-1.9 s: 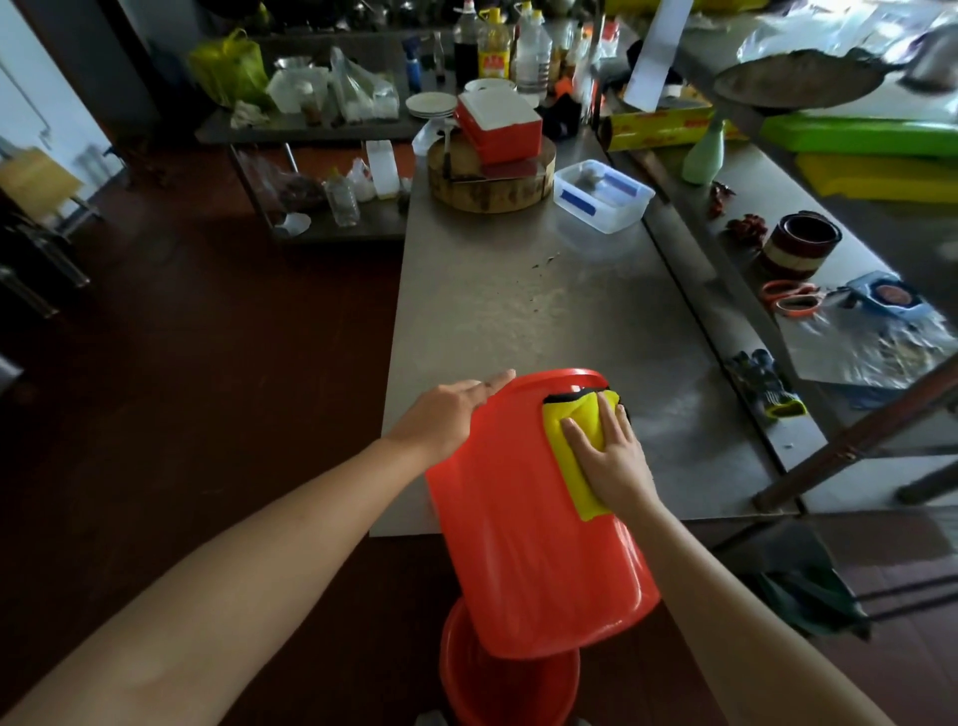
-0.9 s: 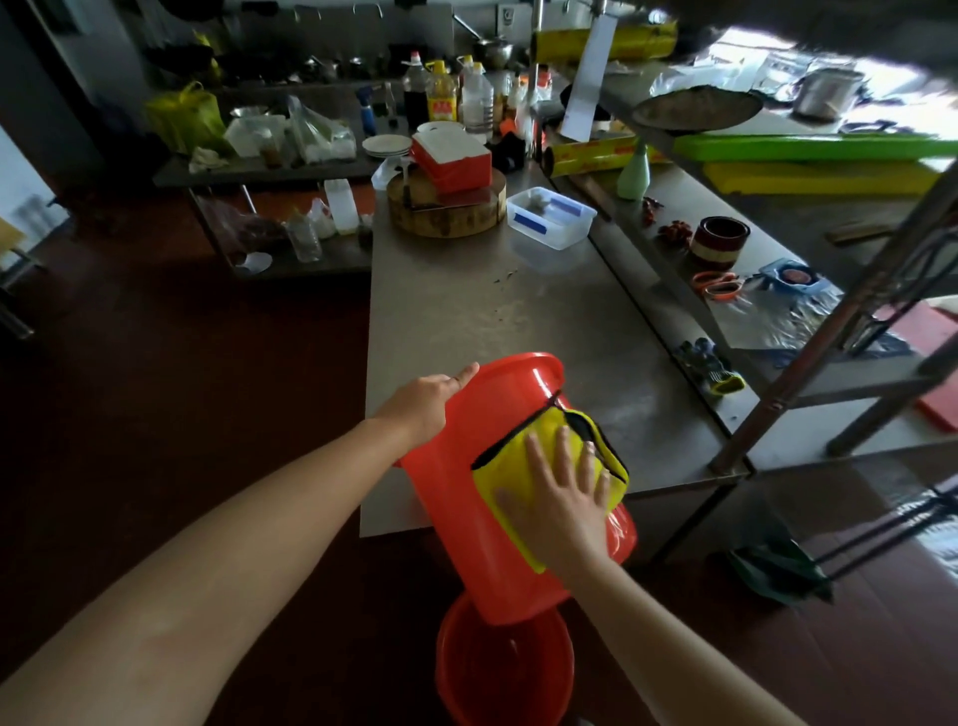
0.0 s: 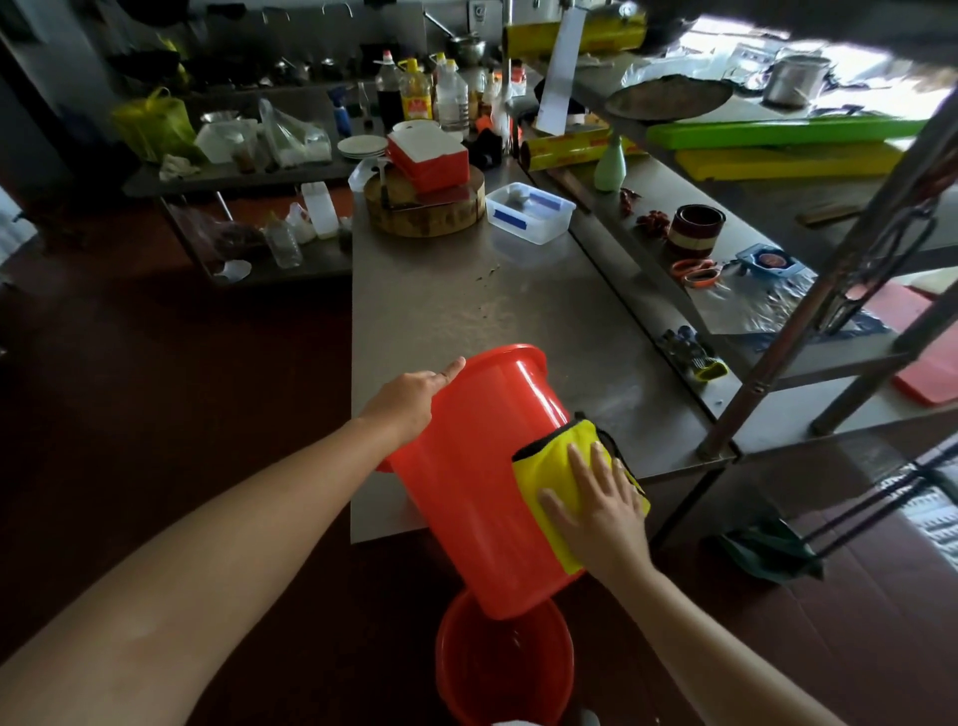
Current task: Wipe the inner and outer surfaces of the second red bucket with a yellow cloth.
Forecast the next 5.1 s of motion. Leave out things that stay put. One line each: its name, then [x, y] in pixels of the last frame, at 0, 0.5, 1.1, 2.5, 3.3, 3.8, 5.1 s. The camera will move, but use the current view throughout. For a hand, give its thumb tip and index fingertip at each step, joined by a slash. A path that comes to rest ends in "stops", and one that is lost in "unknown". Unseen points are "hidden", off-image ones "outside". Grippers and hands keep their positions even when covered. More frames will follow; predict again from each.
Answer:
red plastic bucket with wire handle: [501, 479] [496, 477] [505, 475] [497, 474] [519, 462] [503, 437] [503, 434]
yellow cloth with black trim: [576, 491] [572, 508] [498, 434] [536, 464] [550, 458] [511, 397] [558, 472]
left hand: [412, 391]/[462, 351] [410, 391]/[458, 353] [421, 395]/[460, 356] [406, 397]/[441, 361] [501, 348]/[504, 344] [436, 352]/[442, 347] [457, 343]/[474, 323]
right hand: [534, 503]/[559, 451] [545, 536]/[566, 477] [452, 463]/[473, 406] [495, 478]/[522, 418] [503, 462]/[543, 410] [471, 404]/[508, 356] [511, 486]/[550, 434]

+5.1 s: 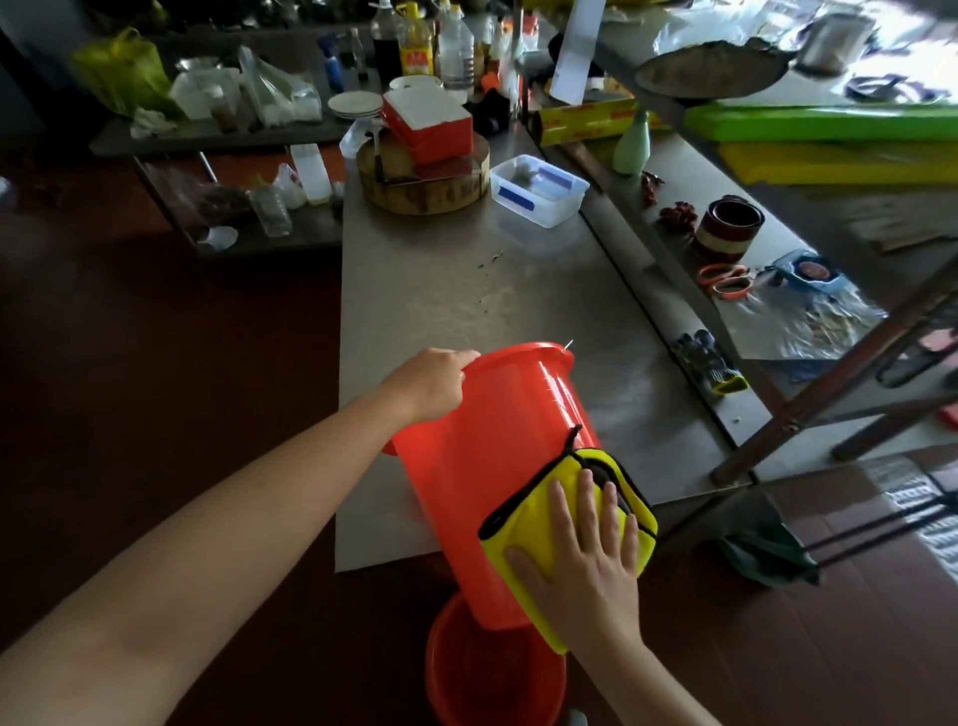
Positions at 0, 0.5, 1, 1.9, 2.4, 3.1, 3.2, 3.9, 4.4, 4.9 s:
red plastic bucket with wire handle: [506, 479] [529, 481] [519, 484] [528, 486] [525, 489] [547, 487] stops
yellow cloth with black trim: [569, 536] [567, 508] [504, 432] [505, 454] [577, 476] [541, 495] [552, 494] [564, 517] [622, 532] [579, 511]
left hand: [456, 373]/[476, 346] [520, 348]/[525, 349] [473, 368]/[477, 359] [494, 369]/[500, 350] [490, 370]/[497, 352] [444, 399]/[487, 357] [442, 401]/[486, 358] [444, 396]/[502, 353] stops
right hand: [514, 550]/[561, 487] [516, 502]/[565, 445] [443, 446]/[492, 383] [446, 495]/[464, 431] [542, 463]/[582, 420] [492, 527]/[503, 471] [508, 522]/[521, 466] [506, 554]/[521, 491] [596, 532]/[636, 487] [524, 515]/[548, 461]

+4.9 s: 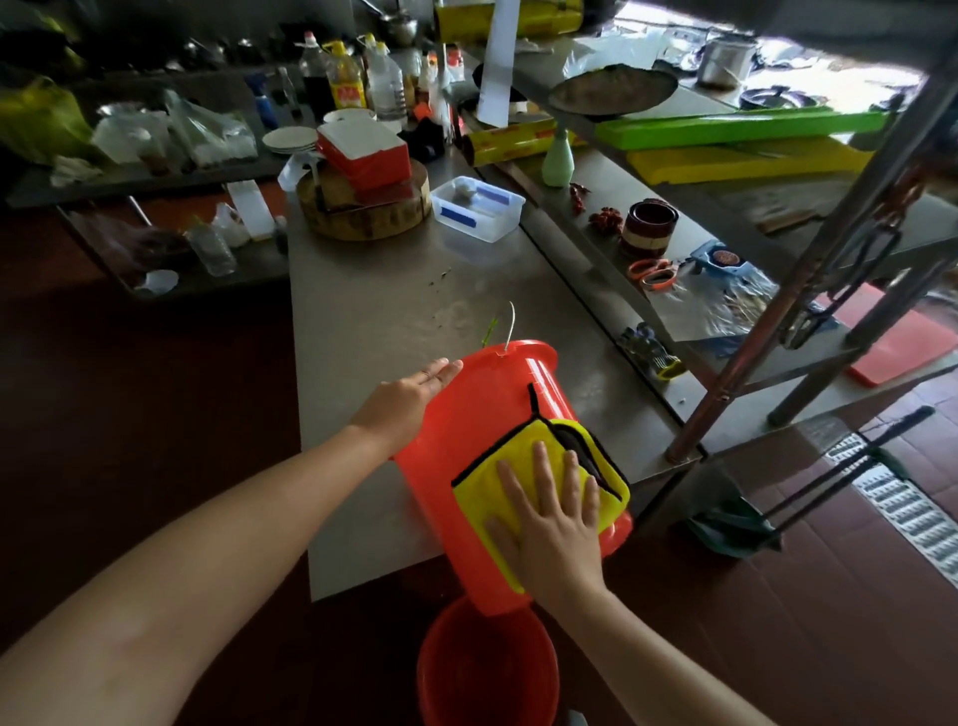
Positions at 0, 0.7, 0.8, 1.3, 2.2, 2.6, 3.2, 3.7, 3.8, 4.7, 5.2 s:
red plastic bucket with wire handle: [506, 473] [504, 469] [505, 471] [504, 475] [499, 478] [491, 485] [495, 480] [470, 491] [471, 492] [456, 495] [462, 478]
yellow cloth with black trim: [539, 497] [558, 508] [563, 519] [503, 419] [540, 484] [505, 429] [551, 515] [480, 432] [488, 458] [526, 525] [543, 510]
left hand: [402, 400]/[457, 357] [404, 405]/[452, 362] [402, 406]/[450, 364] [410, 418]/[433, 372] [443, 394]/[456, 349] [405, 419]/[420, 366] [455, 409]/[469, 356] [377, 431]/[390, 381] [371, 440]/[382, 390] [415, 445]/[430, 403] [508, 603]/[467, 510]
right hand: [488, 509]/[506, 455] [512, 537]/[531, 476] [517, 550]/[535, 487] [451, 432]/[475, 382] [494, 490]/[515, 435] [463, 449]/[486, 398] [512, 524]/[535, 467] [435, 445]/[456, 395] [448, 484]/[467, 429] [488, 542]/[506, 478] [516, 523]/[528, 457]

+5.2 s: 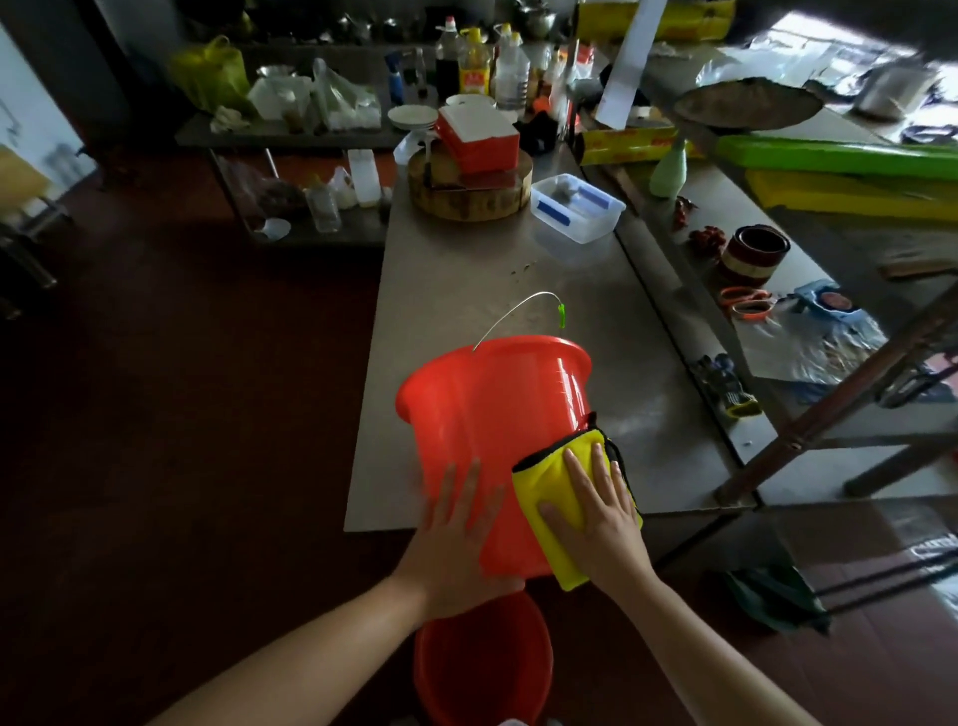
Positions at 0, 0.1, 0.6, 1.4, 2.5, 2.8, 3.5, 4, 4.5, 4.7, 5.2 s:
red plastic bucket with wire handle: [503, 452] [510, 454] [541, 441] [480, 399] [436, 401] [437, 405] [431, 408] [430, 405] [426, 406] stops
yellow cloth with black trim: [573, 501] [581, 499] [628, 490] [492, 316] [453, 344] [458, 349] [448, 337] [478, 340] [484, 348] [478, 353] [484, 359]
left hand: [519, 579]/[501, 483] [523, 589]/[504, 491] [539, 568]/[482, 483] [414, 355]/[393, 382] [399, 430]/[374, 386] [400, 432]/[378, 392] [396, 436]/[383, 388] [393, 441]/[387, 397] [388, 447]/[388, 399] stops
right hand: [544, 505]/[570, 449] [558, 503]/[583, 443] [617, 480]/[626, 434] [466, 323]/[468, 282] [408, 340]/[431, 316] [422, 362]/[432, 332] [381, 351]/[388, 322] [413, 343]/[439, 317] [424, 353]/[447, 325] [415, 355]/[441, 329] [422, 366]/[442, 335]

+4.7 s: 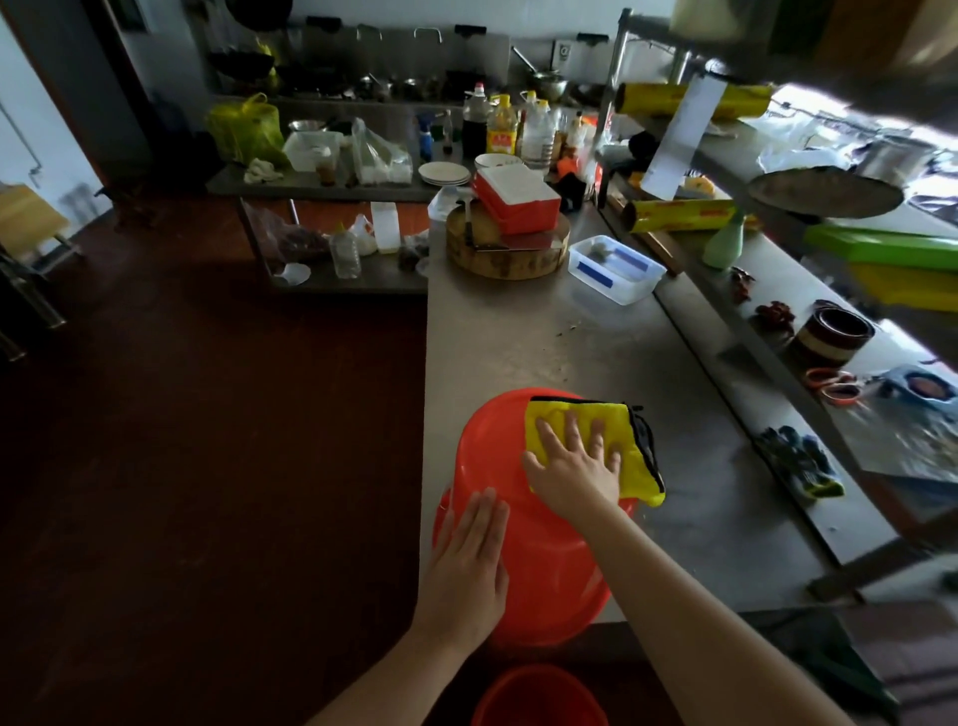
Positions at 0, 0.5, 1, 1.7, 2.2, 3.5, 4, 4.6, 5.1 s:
red plastic bucket with wire handle: [539, 513] [543, 517] [550, 522] [529, 509] [526, 513] [526, 513] [524, 506] stops
yellow cloth with black trim: [591, 449] [600, 457] [582, 469] [562, 467] [571, 475] [574, 488] [556, 434] [569, 471] [570, 440]
left hand: [500, 562]/[499, 501] [499, 567]/[500, 499] [469, 541]/[477, 478] [455, 519]/[480, 469] stops
right hand: [524, 451]/[542, 418] [533, 464]/[546, 427] [508, 492]/[520, 446] [495, 477]/[514, 437] [504, 492]/[519, 448] [521, 523]/[523, 490] [483, 437]/[493, 403] [499, 473]/[512, 438] [507, 442]/[511, 423]

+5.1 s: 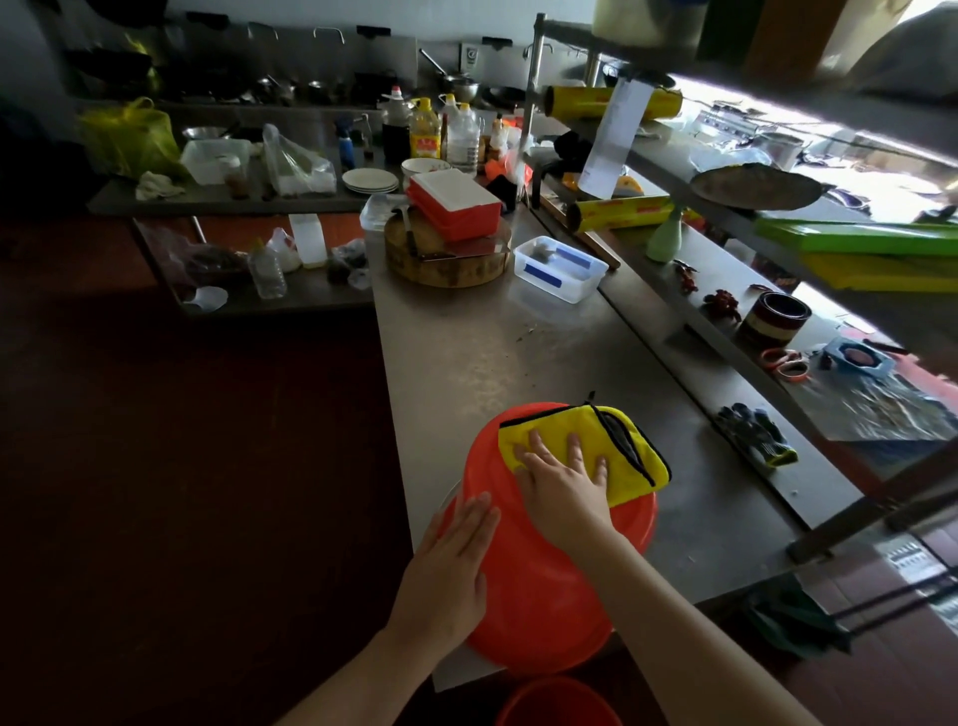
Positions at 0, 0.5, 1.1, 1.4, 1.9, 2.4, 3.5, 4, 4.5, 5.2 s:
yellow cloth with black trim: [582, 457] [594, 483] [604, 474] [612, 491] [607, 444] [625, 499] [605, 503] [543, 424] [611, 433] [618, 524]
right hand: [519, 469]/[515, 446] [533, 503]/[533, 465] [553, 493]/[545, 463] [562, 524]/[556, 486] [555, 457]/[563, 420] [580, 519]/[585, 484] [558, 543]/[554, 506] [493, 447]/[490, 414] [581, 447]/[584, 431] [574, 571]/[577, 544]

